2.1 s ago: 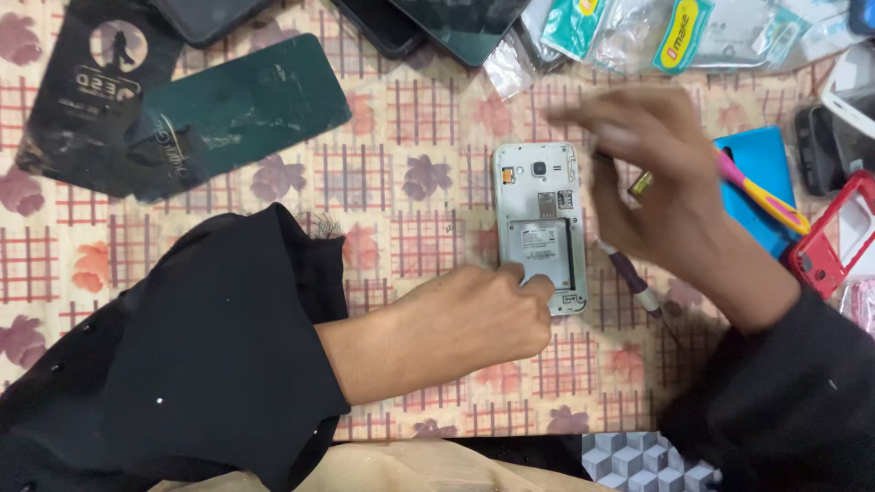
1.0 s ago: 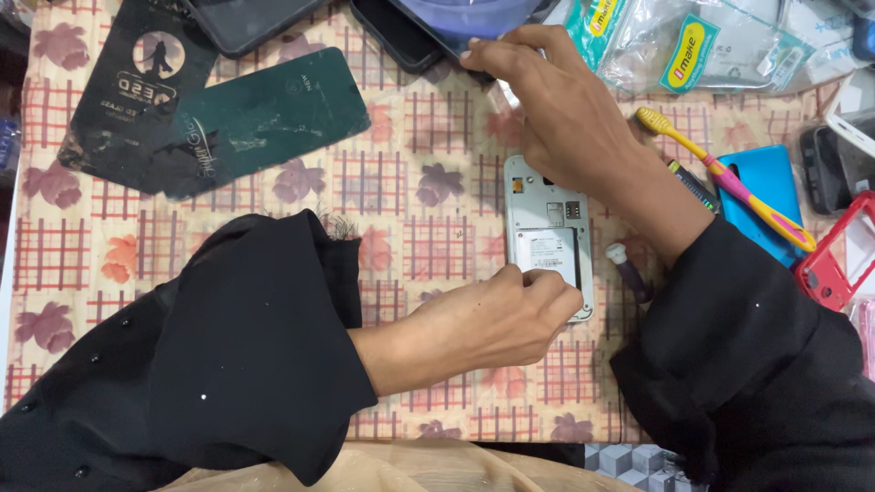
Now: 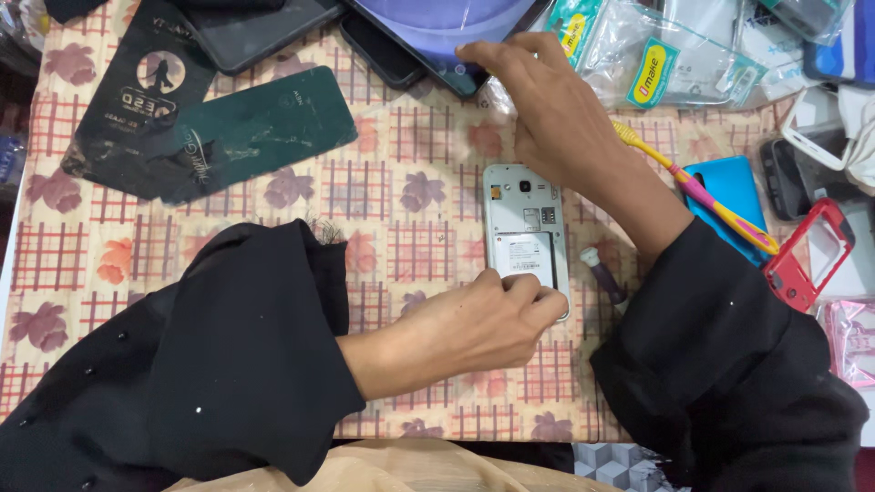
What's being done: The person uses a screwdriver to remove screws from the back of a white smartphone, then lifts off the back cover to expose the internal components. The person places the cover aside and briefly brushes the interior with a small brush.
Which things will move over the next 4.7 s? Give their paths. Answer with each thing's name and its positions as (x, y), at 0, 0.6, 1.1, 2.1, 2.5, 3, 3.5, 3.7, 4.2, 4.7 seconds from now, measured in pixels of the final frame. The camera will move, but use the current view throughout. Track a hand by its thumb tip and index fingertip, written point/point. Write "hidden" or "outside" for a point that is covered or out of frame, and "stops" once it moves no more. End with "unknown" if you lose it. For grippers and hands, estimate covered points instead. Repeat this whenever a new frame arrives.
white smartphone back frame: (525, 241) (523, 243) (527, 257) (529, 263) (537, 275) (533, 287) (536, 309) (535, 313) (535, 316) (532, 295)
smartphone body with circuit board: (524, 256) (522, 255) (526, 275) (526, 283) (532, 297) (529, 307) (531, 330) (531, 333) (532, 338) (528, 317)
green and black screwdriver: (663, 180) (663, 180) (666, 185) (671, 194) (651, 202) (622, 261) (663, 244) (640, 241) (640, 279) (651, 314)
left hand: (495, 317)/(478, 313) (499, 315)/(493, 302) (430, 244)/(439, 222) (494, 244)/(487, 190) (510, 287)/(513, 175) (504, 290)/(514, 199) (508, 310)/(523, 237) (502, 315)/(529, 222) (508, 323)/(511, 250) (504, 293)/(510, 234)
right hand: (477, 130)/(470, 56) (537, 95)/(477, 37) (635, 62)/(644, 49) (614, 203)/(725, 180) (603, 216)/(702, 185) (587, 266)/(672, 230) (617, 238)/(791, 221) (596, 245)/(700, 217) (604, 284)/(611, 244) (600, 321)/(650, 279)

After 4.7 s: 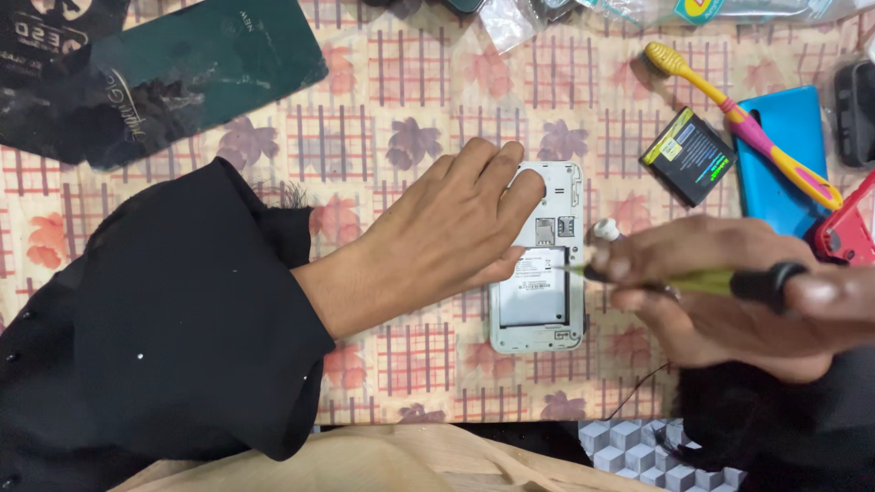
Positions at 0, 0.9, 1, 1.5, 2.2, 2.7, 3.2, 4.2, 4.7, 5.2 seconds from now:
white smartphone back frame: (537, 256) (525, 251) (525, 250) (527, 248) (543, 244) (533, 241) stops
smartphone body with circuit board: (533, 280) (524, 266) (523, 264) (525, 263) (546, 264) (533, 260) stops
green and black screwdriver: (684, 282) (652, 182) (655, 206) (672, 364) (738, 364) (663, 364) (644, 365) (624, 388) (629, 383) (634, 382)
left hand: (505, 252)/(512, 183) (493, 337)/(507, 292) (498, 335)/(508, 293) (510, 335)/(514, 293) (541, 335)/(556, 308) (515, 335)/(498, 310) (518, 335)/(501, 307) (519, 338)/(501, 314) (516, 338)/(502, 310) (517, 335)/(495, 315)
right hand: (623, 297)/(706, 258) (629, 211)/(638, 149) (644, 234)/(664, 175) (742, 381)/(661, 368) (744, 408)/(810, 350) (651, 400)/(732, 377) (723, 406)/(732, 380) (686, 462)/(660, 427) (696, 435)/(661, 407) (711, 449)/(694, 416)

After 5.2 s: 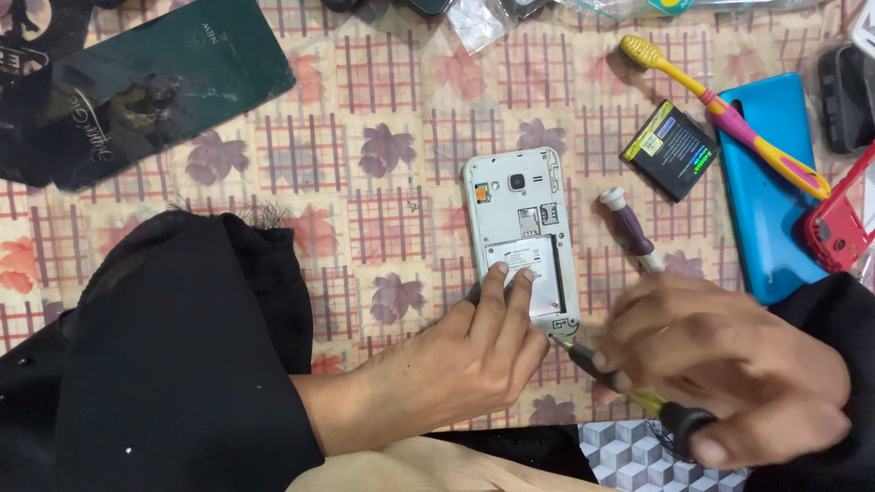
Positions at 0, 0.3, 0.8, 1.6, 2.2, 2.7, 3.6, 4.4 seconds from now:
white smartphone back frame: (521, 241) (522, 241) (523, 241) (520, 239) (521, 239) (522, 247) (531, 268) (539, 273)
smartphone body with circuit board: (521, 260) (522, 258) (523, 259) (521, 259) (522, 258) (523, 265) (528, 283) (539, 291)
green and black screwdriver: (629, 390) (620, 398) (633, 394) (611, 405) (663, 373) (690, 309) (672, 291) hidden
left hand: (512, 336)/(489, 316) (516, 337)/(488, 317) (512, 338)/(488, 315) (509, 341)/(499, 311) (518, 336)/(486, 315) (511, 340)/(497, 313) (509, 354)/(490, 335) (536, 358)/(520, 338)
right hand: (705, 457)/(689, 426) (697, 452)/(611, 386) (698, 447)/(609, 388) (688, 475)/(592, 380) (730, 450)/(661, 382) (689, 358)/(653, 294) (631, 302)/(699, 270) (700, 192)/(696, 180)

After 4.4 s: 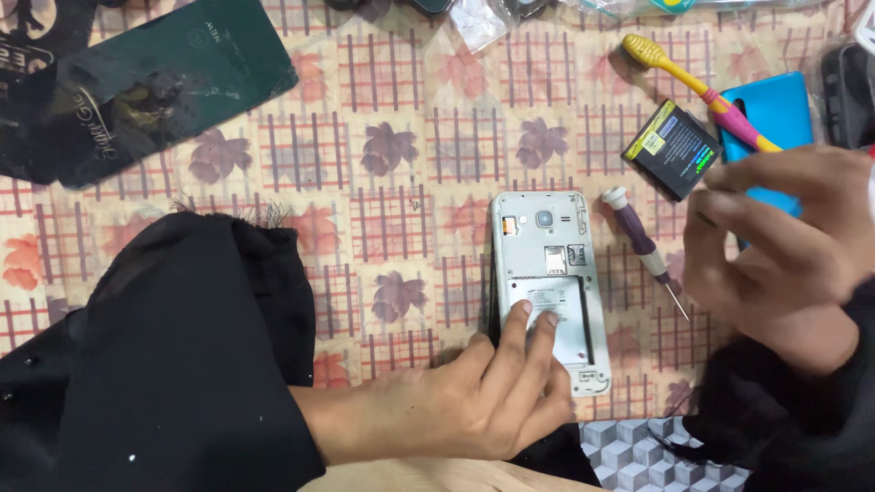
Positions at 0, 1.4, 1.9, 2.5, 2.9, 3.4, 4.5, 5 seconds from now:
white smartphone back frame: (547, 287) (562, 262) (561, 264) (555, 273) (546, 268) (538, 265) (552, 281) (580, 282)
smartphone body with circuit board: (547, 305) (558, 280) (556, 283) (545, 295) (536, 292) (529, 289) (546, 301) (579, 297)
left hand: (544, 374)/(527, 353) (538, 357)/(542, 321) (533, 370)/(533, 325) (530, 191)/(513, 156) (518, 182)/(512, 143) (518, 182)/(508, 147) (541, 185)/(515, 174) (509, 157)/(508, 126)
right hand: (711, 205)/(709, 194) (597, 353)/(582, 330) (575, 364)/(579, 338) (580, 362)/(559, 349) (577, 365)/(550, 349) (574, 362)/(543, 351) (578, 377)/(565, 363) (640, 373)/(617, 349)

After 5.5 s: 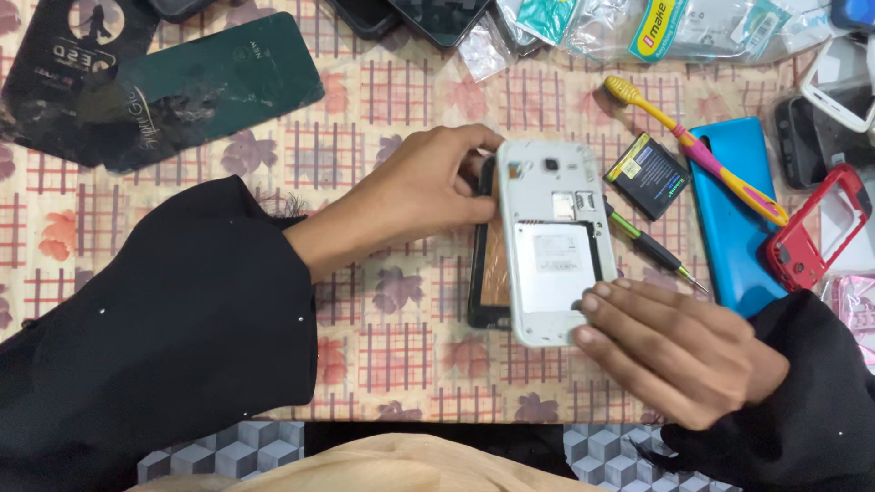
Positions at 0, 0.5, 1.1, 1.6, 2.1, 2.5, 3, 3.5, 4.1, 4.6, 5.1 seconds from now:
white smartphone back frame: (555, 241) (552, 210) (572, 211) (545, 225) (526, 233) (536, 241) (532, 240) (529, 234) (546, 239) (547, 232) (561, 233)
smartphone body with circuit board: (554, 260) (548, 238) (572, 232) (546, 249) (527, 259) (535, 274) (529, 272) (524, 269) (540, 271) (543, 265) (555, 264)
black phone screen panel with copper backing: (492, 260) (487, 237) (512, 216) (509, 199) hidden hidden hidden (495, 199) stops
left hand: (488, 208)/(509, 147) (490, 152)/(504, 136) (486, 134)/(501, 98) (542, 237)/(522, 136) (521, 243)/(515, 182) (531, 255)/(503, 201) (524, 247)/(494, 207) (519, 240)/(492, 198) (518, 269)/(510, 211) (527, 266)/(516, 218) (533, 265)/(506, 244)
right hand: (604, 340)/(590, 314) (580, 310)/(566, 298) (606, 328)/(607, 295) (574, 315)/(562, 306) (587, 263)/(634, 219) (553, 259)/(588, 151) (549, 259)/(577, 162) (542, 256)/(572, 165) (555, 251)/(597, 170) (554, 242)/(582, 175) (569, 239)/(593, 196)

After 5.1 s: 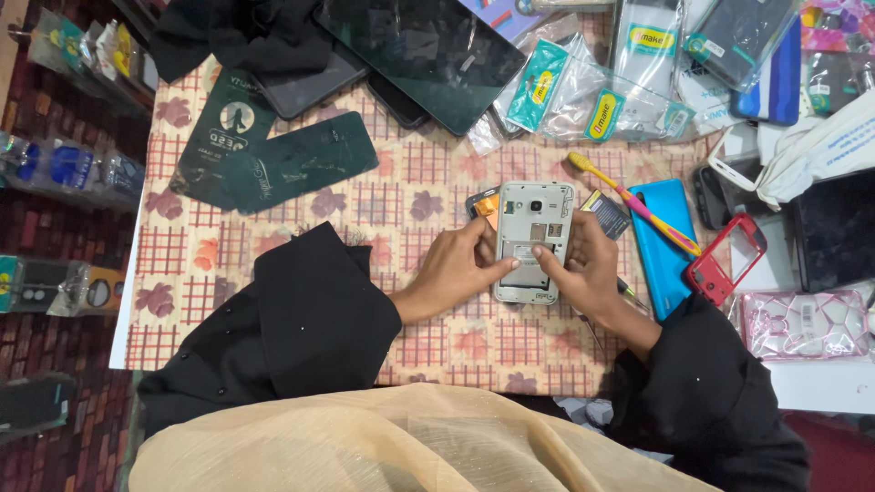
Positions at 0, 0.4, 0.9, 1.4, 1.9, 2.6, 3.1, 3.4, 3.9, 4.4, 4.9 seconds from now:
white smartphone back frame: (532, 242) (530, 245) (525, 242) (525, 253) (492, 235) (443, 158) (413, 129) (422, 144) (404, 147) (404, 147) (412, 162)
smartphone body with circuit board: (526, 261) (524, 265) (523, 261) (524, 270) (527, 267) (521, 248) (520, 242) (518, 245) (515, 248) stops
left hand: (512, 264)/(493, 250) (511, 266)/(491, 257) (508, 265)/(487, 209) (504, 268)/(476, 192) (474, 225)/(478, 185) (424, 148)/(433, 115) (408, 130)/(364, 64) (416, 142)/(403, 92) (487, 203)/(496, 194) (487, 206)/(486, 188) (454, 111)/(419, 65)
right hand: (538, 246)/(554, 216) (534, 248)/(552, 214) (532, 249)/(557, 204) (532, 254)/(555, 204) (550, 252)/(547, 222) (547, 279)/(544, 242) (559, 224)/(555, 192) (533, 229)/(524, 195) (533, 220)/(524, 194) (539, 221)/(524, 193) (535, 223)/(529, 189)

